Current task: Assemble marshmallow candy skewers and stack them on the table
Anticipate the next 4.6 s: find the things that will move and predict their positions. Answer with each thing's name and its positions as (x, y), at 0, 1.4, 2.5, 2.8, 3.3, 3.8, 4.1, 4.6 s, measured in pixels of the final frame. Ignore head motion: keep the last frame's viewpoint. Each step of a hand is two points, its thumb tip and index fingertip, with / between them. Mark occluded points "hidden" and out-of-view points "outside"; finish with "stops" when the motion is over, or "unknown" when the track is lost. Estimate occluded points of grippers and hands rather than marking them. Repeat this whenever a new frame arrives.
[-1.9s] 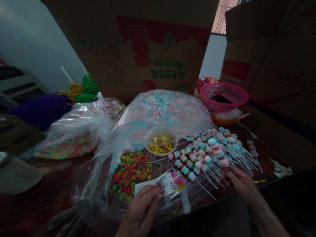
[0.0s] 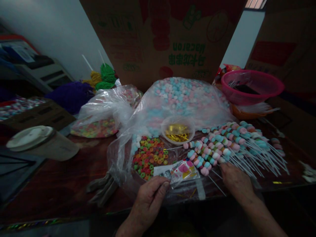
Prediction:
pastel marshmallow skewer: (207, 155) (210, 155) (199, 183) (198, 188) (189, 198) (178, 200) (166, 220) (155, 234)
clear printed candy wrapper: (180, 172) (181, 171) (185, 179) (196, 189) (189, 199) (179, 200) (169, 217) (156, 234)
left hand: (166, 186)/(171, 186) (168, 181)/(172, 183) (188, 195)/(184, 180) (203, 210)/(189, 193) (190, 202)/(187, 201) (178, 198)/(177, 209) (180, 208)/(176, 216) (179, 213)/(176, 213)
right hand: (225, 170)/(221, 171) (219, 169)/(221, 179) unknown

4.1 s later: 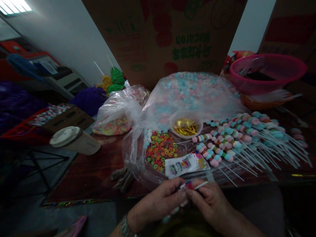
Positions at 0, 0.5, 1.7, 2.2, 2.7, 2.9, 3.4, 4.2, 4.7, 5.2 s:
pastel marshmallow skewer: (179, 203) (169, 214) (160, 177) (168, 181) (175, 191) (180, 199) (174, 213) (184, 148) (216, 163) hidden
clear printed candy wrapper: (181, 199) (170, 213) (160, 175) (169, 179) (175, 189) (180, 197) (174, 211) (184, 149) (216, 164) hidden
gold twist tie: hidden hidden hidden (191, 146) (178, 170) (179, 173) (183, 184) hidden hidden hidden
clear printed candy wrapper: hidden hidden hidden hidden hidden hidden hidden hidden (185, 165) (196, 164)
left hand: (190, 193)/(188, 200) (190, 197)/(187, 198) (167, 157)/(167, 162) (175, 159)/(176, 165) (183, 177)/(183, 187) (185, 179)/(184, 190) (181, 189)/(187, 182) (159, 171)/(170, 182) (207, 189)/(202, 193) (188, 161)/(189, 158)
right hand: (186, 190)/(188, 202) (186, 199)/(178, 188) (191, 124)/(191, 127) (193, 144)/(198, 152) (180, 173)/(189, 179) (183, 177)/(189, 183) (180, 193)/(184, 201) (180, 165)/(184, 177) (220, 175)/(215, 173) unknown

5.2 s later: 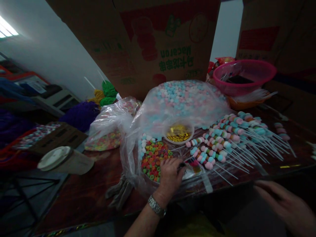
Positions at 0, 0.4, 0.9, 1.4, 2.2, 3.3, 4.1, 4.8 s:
pastel marshmallow skewer: hidden hidden hidden hidden (216, 144) (202, 144) (207, 162) (209, 162)
clear printed candy wrapper: (190, 169) (183, 166) (201, 176) (202, 173) (199, 162) (184, 171) (178, 168) (182, 169)
left hand: (184, 167)/(184, 164) (181, 168)/(183, 163) (199, 180)/(192, 156) (197, 181)/(196, 177) (195, 169)/(193, 176) (181, 175)/(183, 173) (167, 171)/(171, 172) (171, 171)/(173, 172)

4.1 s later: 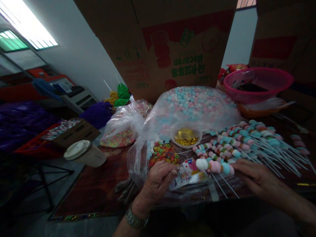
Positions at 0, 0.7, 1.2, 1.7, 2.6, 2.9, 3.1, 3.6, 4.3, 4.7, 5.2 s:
pastel marshmallow skewer: (215, 167) (217, 168) (216, 163) (214, 170) (211, 183) (206, 185) (207, 183) (202, 180) (185, 176) (177, 170) (175, 170)
clear printed candy wrapper: (186, 170) (189, 172) (188, 169) (188, 171) (196, 183) (197, 185) (200, 185) (201, 177) (177, 171) (172, 165) (172, 168)
left hand: (176, 172)/(179, 173) (179, 172)/(181, 173) (177, 171)/(179, 173) (177, 173)/(180, 173) (207, 199)/(194, 186) (209, 193)/(200, 186) (214, 208)/(206, 169) (204, 188)/(198, 157) (165, 152)/(173, 156) (173, 158)/(183, 166) (177, 153)/(176, 160)
right hand: (238, 171)/(226, 168) (257, 175)/(234, 166) (251, 175)/(234, 162) unknown

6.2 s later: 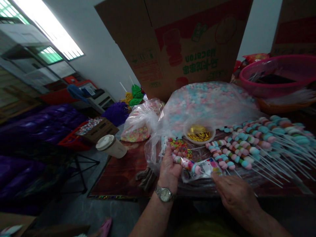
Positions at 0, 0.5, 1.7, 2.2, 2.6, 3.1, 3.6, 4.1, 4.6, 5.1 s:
pastel marshmallow skewer: (187, 164) (188, 165) hidden hidden (172, 166) (176, 164) (176, 164) (180, 166) (191, 169) (200, 175)
clear printed candy wrapper: (181, 161) (184, 163) hidden hidden (168, 164) (173, 162) (172, 162) (177, 164) (186, 168) (195, 174)
right hand: (220, 182)/(211, 177) (213, 181)/(214, 194) unknown

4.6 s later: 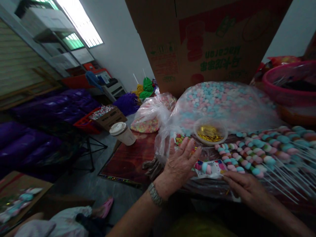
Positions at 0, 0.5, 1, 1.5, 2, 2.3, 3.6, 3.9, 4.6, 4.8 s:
pastel marshmallow skewer: (200, 166) (209, 173) (214, 175) (217, 177) (210, 177) (205, 177) (188, 164) (190, 168) (198, 177) (200, 178)
clear printed candy wrapper: (196, 165) (204, 172) (210, 175) (217, 176) (212, 175) (207, 174) (188, 164) (190, 168) (198, 177) (200, 178)
left hand: (198, 172)/(201, 155) (214, 185)/(206, 178) (219, 184)/(212, 178) (228, 191)/(222, 176) (222, 178)/(223, 183) (218, 179)/(216, 183) (191, 155)/(192, 160) (194, 154)/(195, 158) (204, 164)/(205, 168) (204, 168)/(204, 173)
right hand: (225, 179)/(226, 190) (251, 183)/(230, 176) (252, 183)/(237, 180) (231, 180)/(230, 184) (232, 176)/(225, 178) (214, 174)/(214, 182) unknown

